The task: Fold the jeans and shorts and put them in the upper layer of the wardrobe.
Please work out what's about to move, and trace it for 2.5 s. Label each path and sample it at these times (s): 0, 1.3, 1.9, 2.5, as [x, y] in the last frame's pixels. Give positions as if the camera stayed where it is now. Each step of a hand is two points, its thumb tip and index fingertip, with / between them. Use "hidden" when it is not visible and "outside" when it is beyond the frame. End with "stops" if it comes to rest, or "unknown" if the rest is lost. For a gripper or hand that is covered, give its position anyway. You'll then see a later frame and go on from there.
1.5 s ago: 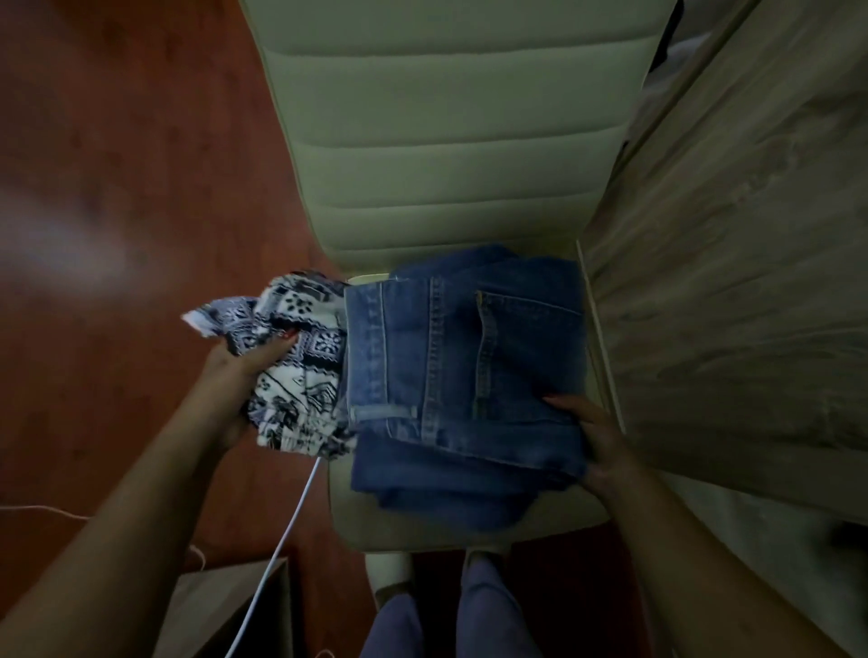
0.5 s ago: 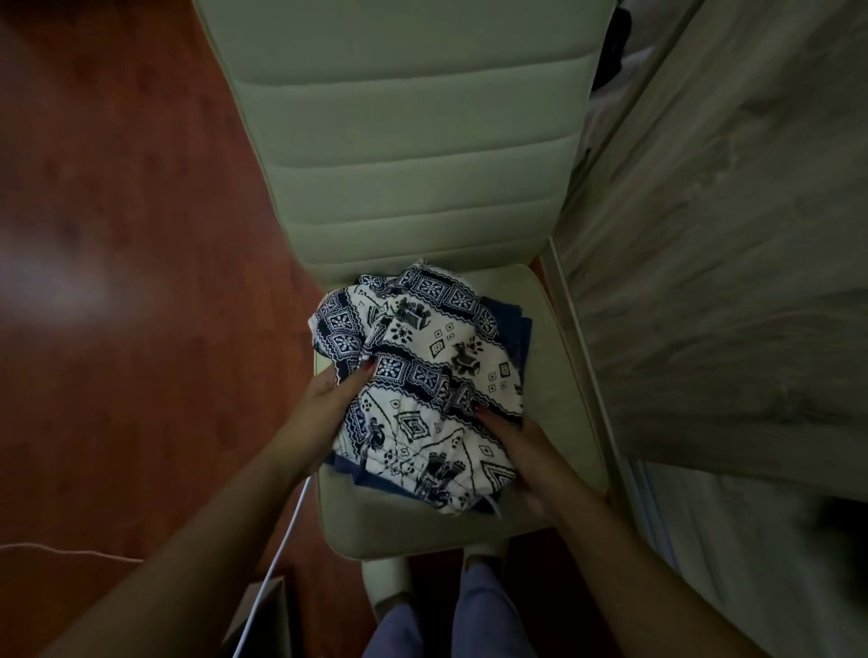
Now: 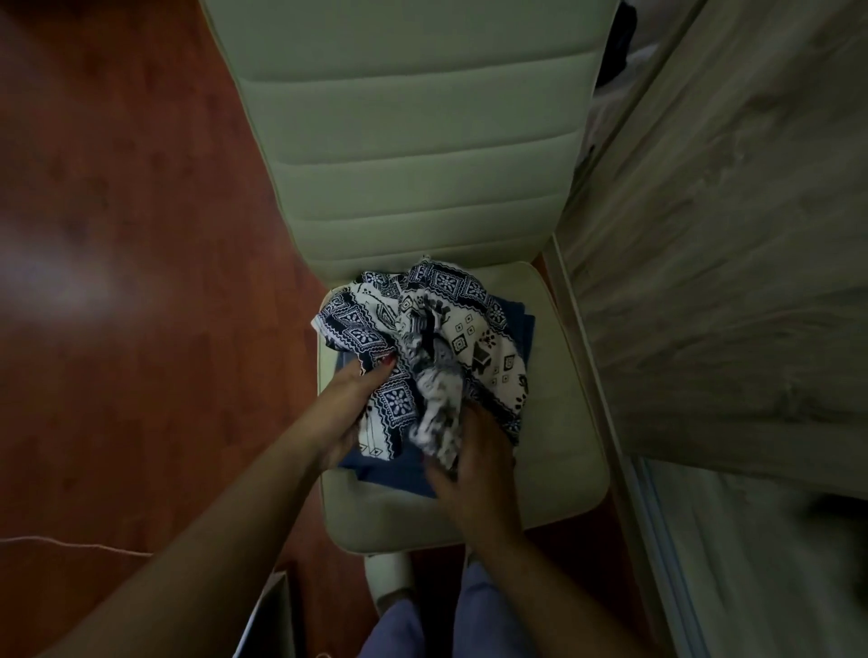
black and white patterned shorts: [423, 355] [407, 378] [430, 350] [429, 374]
left hand: [400, 356]/[404, 346] [368, 372]/[326, 341] [380, 306]/[379, 283] [382, 352]/[356, 344]
right hand: [417, 452]/[450, 406] [481, 391]/[491, 384] [502, 390]/[509, 361] [486, 392]/[521, 394]

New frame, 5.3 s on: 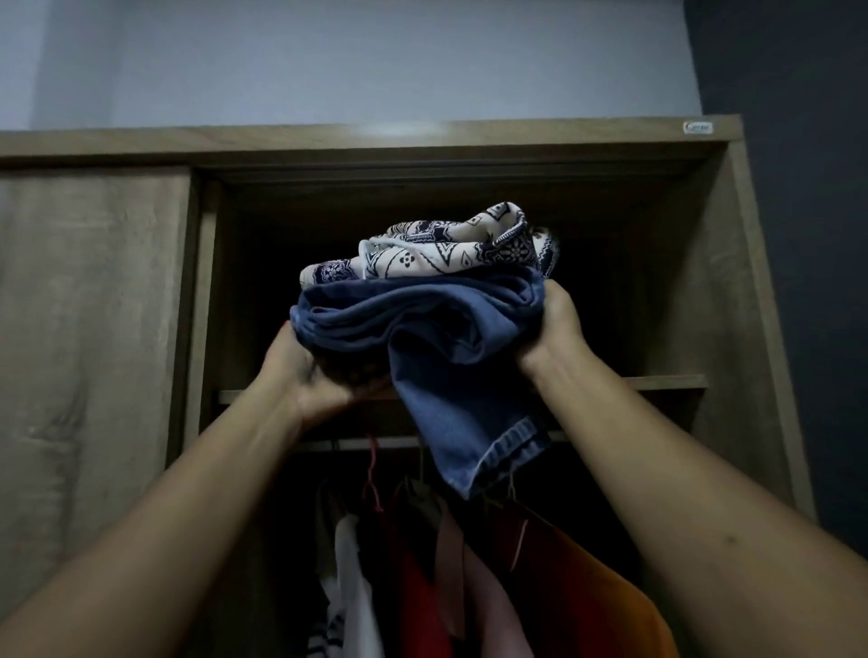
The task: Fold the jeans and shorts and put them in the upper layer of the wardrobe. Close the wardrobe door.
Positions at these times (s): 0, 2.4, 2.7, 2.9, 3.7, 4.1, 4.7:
folded blue jeans: [427, 332] [384, 355] [378, 368] [387, 371] [339, 376] [339, 377] hidden
black and white patterned shorts: [434, 252] [404, 311] [398, 332] [398, 335] [355, 341] [340, 342] hidden
wooden sliding wardrobe door: [84, 393] [84, 393] [84, 393] [84, 393] [84, 393] [84, 393] outside
right hand: [519, 279]/[491, 271] [458, 315]/[494, 312] [447, 340]/[475, 294] [437, 343]/[448, 312] [378, 387]/[371, 340] [268, 458]/[271, 429] outside

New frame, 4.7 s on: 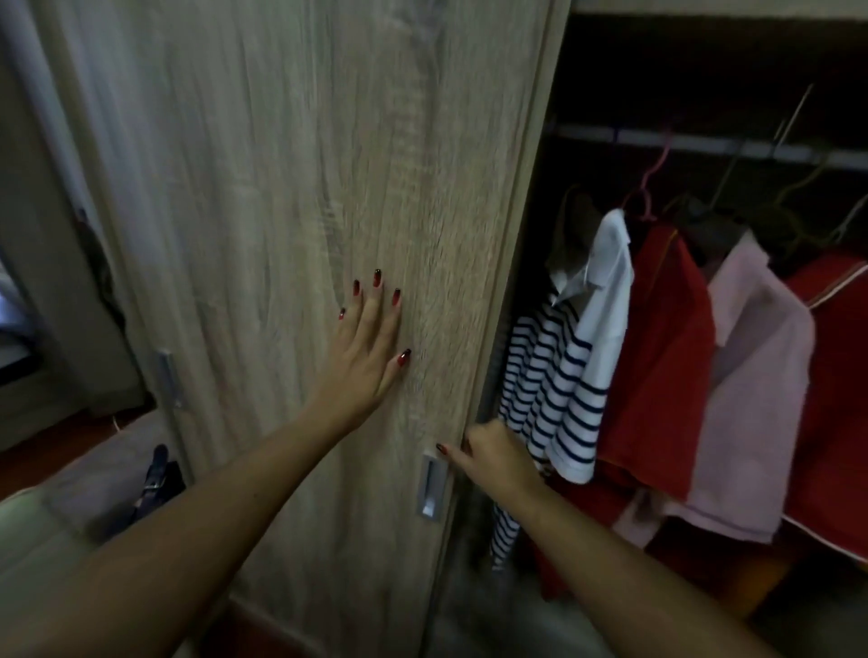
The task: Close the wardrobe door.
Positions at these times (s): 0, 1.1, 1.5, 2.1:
wooden sliding wardrobe door: [312, 285] [429, 368] [639, 390] outside
left hand: [406, 354]/[391, 298] [504, 449]/[505, 394] [663, 506]/[678, 448] [863, 574]/outside
right hand: [443, 440]/[463, 453] [560, 531]/[571, 544] [766, 578]/[836, 522] outside

